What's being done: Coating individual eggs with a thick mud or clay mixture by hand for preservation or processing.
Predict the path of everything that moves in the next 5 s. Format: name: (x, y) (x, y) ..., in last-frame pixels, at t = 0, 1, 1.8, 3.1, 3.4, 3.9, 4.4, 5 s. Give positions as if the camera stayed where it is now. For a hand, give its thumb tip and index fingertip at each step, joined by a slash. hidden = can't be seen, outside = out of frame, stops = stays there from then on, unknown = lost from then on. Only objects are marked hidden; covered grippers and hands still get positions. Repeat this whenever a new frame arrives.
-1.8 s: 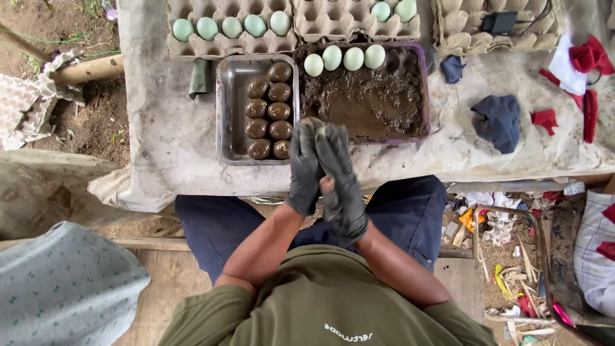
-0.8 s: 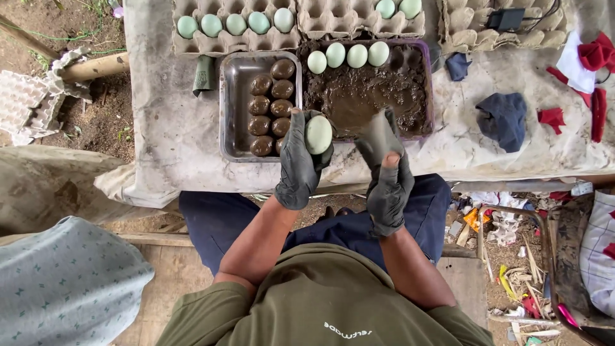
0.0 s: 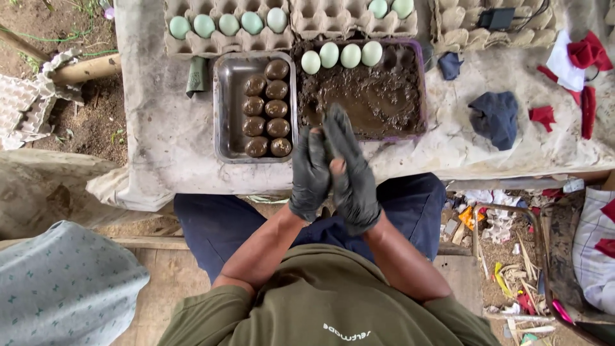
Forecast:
grey-green piece of sandpaper: (333, 136) (332, 141) (332, 128) hidden hidden (331, 148) (340, 133) (325, 125)
left hand: (321, 135)/(325, 127) (324, 132)/(322, 119) (313, 123)/(325, 116) (298, 109)/(296, 99) (300, 116)/(299, 102) (306, 112)/(310, 105) (324, 125)/(331, 119) (304, 119)/(317, 122)
right hand: (326, 159)/(340, 115) (325, 162)/(330, 118) (333, 140)/(332, 104) (331, 173)/(317, 136) (332, 175)/(316, 137) (326, 158)/(330, 131) (335, 139)/(333, 110) (310, 168)/(310, 132)

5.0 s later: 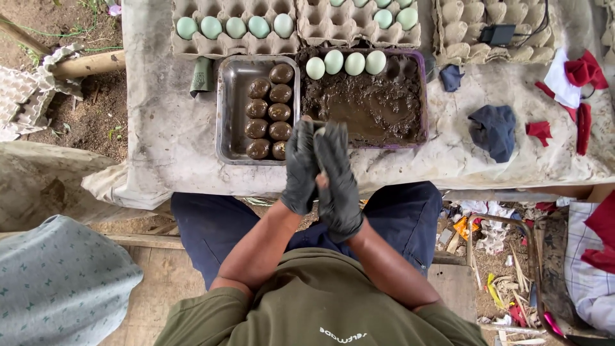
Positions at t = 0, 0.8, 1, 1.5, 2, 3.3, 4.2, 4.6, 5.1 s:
pale green duck egg: hidden (327, 133) (327, 138) (327, 150) hidden (317, 124) (308, 136) (307, 131) (321, 144)
grey-green piece of sandpaper: (332, 129) (339, 123) (341, 122) (340, 130) (335, 136) (328, 142) (314, 145) (322, 147) (332, 151)
left hand: (308, 122)/(321, 125) (305, 117)/(312, 108) (327, 134)/(336, 126) (309, 119)/(325, 123) (325, 141)/(337, 132) (322, 126)/(334, 117) (294, 118)/(305, 116) (286, 111)/(295, 111) (322, 139)/(329, 137)
right hand: (314, 171)/(316, 135) (319, 170)/(325, 136) (339, 155)/(344, 114) (334, 133)/(329, 112) (334, 142)/(330, 115) (326, 157)/(325, 124) (323, 173)/(319, 127) (337, 175)/(332, 145) (332, 150)/(330, 123)

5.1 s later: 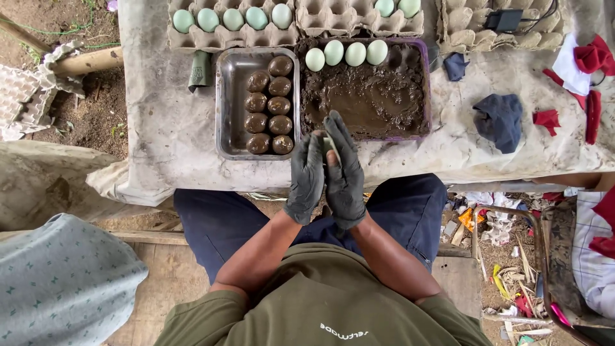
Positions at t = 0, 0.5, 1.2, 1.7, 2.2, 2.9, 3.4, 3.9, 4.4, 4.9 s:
pale green duck egg: (320, 139) (317, 149) (321, 145) (320, 142) (311, 134) (314, 139) (323, 141) (330, 143) (311, 131) (318, 138)
grey-green piece of sandpaper: (331, 147) (352, 131) (343, 140) (332, 145) (314, 157) (328, 146) (334, 144) (335, 143) (316, 158) (323, 143)
left hand: (322, 135)/(329, 132) (309, 128)/(326, 136) (311, 131)/(317, 126) (300, 126)/(316, 126) (295, 118)/(311, 117) (296, 120)/(303, 112) (307, 121)/(318, 115) (318, 123)/(329, 118) (298, 113)/(310, 113) (306, 123)/(316, 121)
right hand: (331, 146)/(328, 119) (347, 140)/(343, 127) (341, 161)/(344, 122) (332, 162)/(332, 121) (329, 171)/(322, 128) (327, 164)/(329, 122) (333, 163)/(339, 114) (339, 167)/(341, 120) (332, 178)/(320, 135) (337, 166)/(326, 122)

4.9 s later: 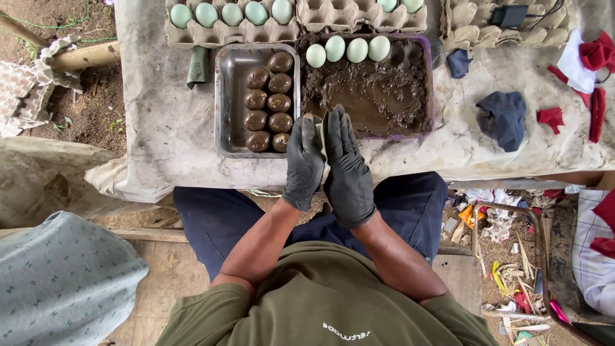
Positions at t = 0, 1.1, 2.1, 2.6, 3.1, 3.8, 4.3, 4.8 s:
grey-green piece of sandpaper: (324, 142) (321, 151) (328, 147) (355, 130) (350, 136) (334, 144) (323, 150) (313, 156)
left hand: (306, 121)/(316, 118) (298, 118)/(314, 114) (312, 118)/(315, 115) (293, 112)/(318, 120) (302, 123)/(307, 117) (308, 126)/(313, 122) (297, 121)/(308, 120) (300, 114)/(313, 115)
right hand: (338, 165)/(327, 121) (326, 164)/(323, 121) (330, 167)/(329, 122) (350, 140)/(349, 115) (355, 152)/(354, 117) (342, 165)/(335, 129) (336, 173)/(324, 133) (335, 175)/(319, 135)

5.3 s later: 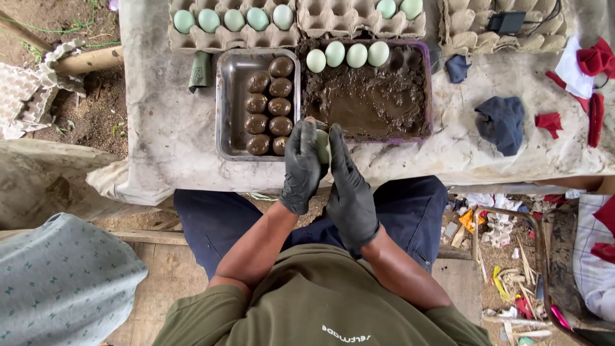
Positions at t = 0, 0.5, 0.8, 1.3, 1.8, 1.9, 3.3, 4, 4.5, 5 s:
pale green duck egg: (322, 144) (316, 139) (327, 143) (319, 143) (316, 140) (324, 144) (307, 142) (312, 144) (322, 152) (305, 140)
grey-green piece of sandpaper: (330, 152) (332, 141) (336, 131) (325, 137) (322, 155) (333, 113) hidden (316, 155) (323, 139) (315, 159)
left hand: (305, 122)/(323, 121) (296, 118)/(302, 116) (313, 128)/(319, 123) (316, 135)/(319, 126) (302, 128)/(311, 123) (303, 128)/(317, 125) (289, 116)/(315, 124) (307, 131)/(315, 129) (300, 131)/(298, 103) (285, 124)/(286, 115)
right hand: (340, 181)/(329, 132) (332, 159)/(328, 126) (332, 147)/(338, 115) (337, 164)/(329, 121) (337, 171)/(324, 121) (351, 153)/(341, 99) (345, 188)/(327, 150) (336, 173)/(322, 135) (342, 167)/(320, 126) (333, 184)/(316, 146)

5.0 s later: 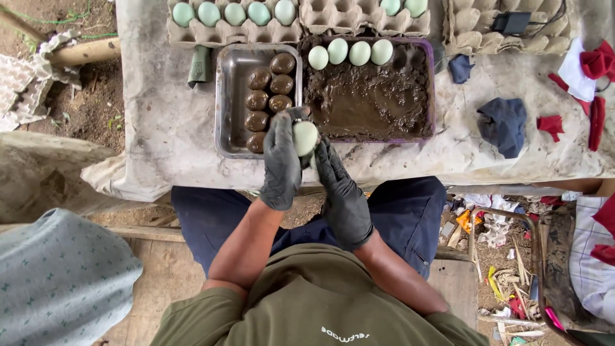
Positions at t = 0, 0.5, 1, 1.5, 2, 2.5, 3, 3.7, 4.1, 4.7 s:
pale green duck egg: (305, 138) (309, 141) (319, 150) (316, 149) (309, 144) (300, 138) (318, 151) (310, 145) (306, 142) (314, 145)
grey-green piece of sandpaper: (315, 159) (342, 142) (323, 141) (321, 146) (321, 130) (324, 136) (327, 143) (318, 136) (312, 136) (326, 150)
left hand: (285, 121)/(286, 112) (296, 119)/(303, 121) (303, 128)/(315, 129) (301, 132)/(311, 128) (300, 128)/(307, 121) (295, 123)/(301, 119) (305, 130)/(312, 132) (308, 135)/(308, 133) (300, 128)/(307, 124) (303, 126)/(310, 125)
right hand: (333, 184)/(316, 145) (347, 167)/(339, 131) (336, 158)/(323, 123) (331, 162)/(320, 125) (332, 172)/(311, 132) (330, 172)/(321, 148) (322, 159)/(325, 128) (331, 172)/(313, 128) (331, 167)/(312, 126) (334, 172)/(324, 141)

